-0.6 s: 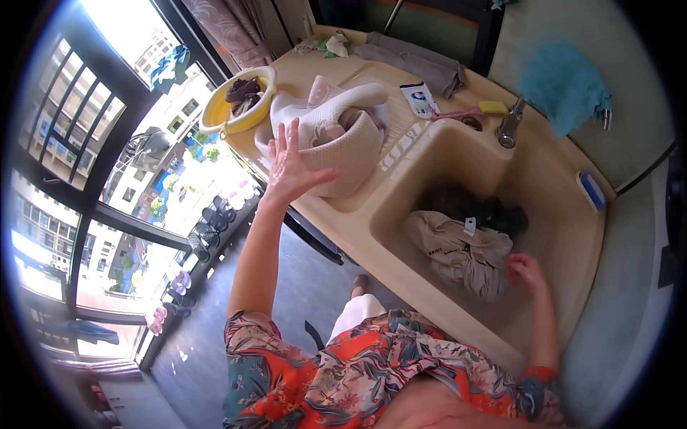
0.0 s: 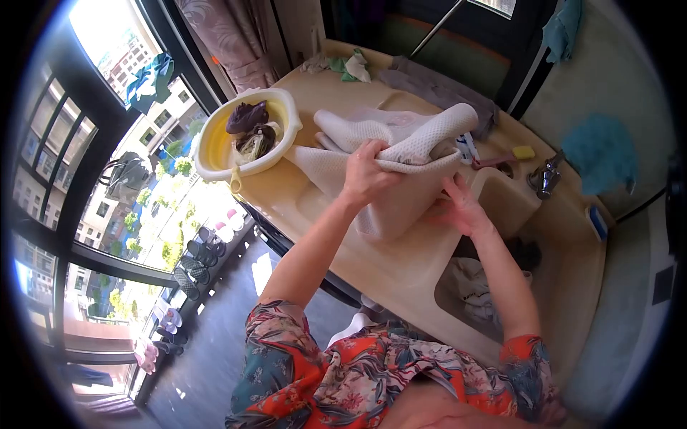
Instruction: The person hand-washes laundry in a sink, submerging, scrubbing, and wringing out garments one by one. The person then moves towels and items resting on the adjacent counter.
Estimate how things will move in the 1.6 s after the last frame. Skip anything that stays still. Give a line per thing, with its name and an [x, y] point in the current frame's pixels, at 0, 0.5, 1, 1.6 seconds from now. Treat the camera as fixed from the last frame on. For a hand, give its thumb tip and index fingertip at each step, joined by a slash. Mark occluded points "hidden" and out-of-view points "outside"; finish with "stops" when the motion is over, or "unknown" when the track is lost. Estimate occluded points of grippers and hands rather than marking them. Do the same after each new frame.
white textured towel: [392, 166] [386, 91] [387, 104] [377, 97]
white and blue packet: [467, 147] [467, 147] [467, 147] [456, 134]
left hand: [401, 170]/[390, 148] [361, 86]/[374, 69] [359, 81]/[363, 56] [355, 94]/[341, 63]
right hand: [448, 179]/[445, 169] [396, 121]/[396, 112] [449, 163]/[454, 152] [457, 151]/[465, 135]

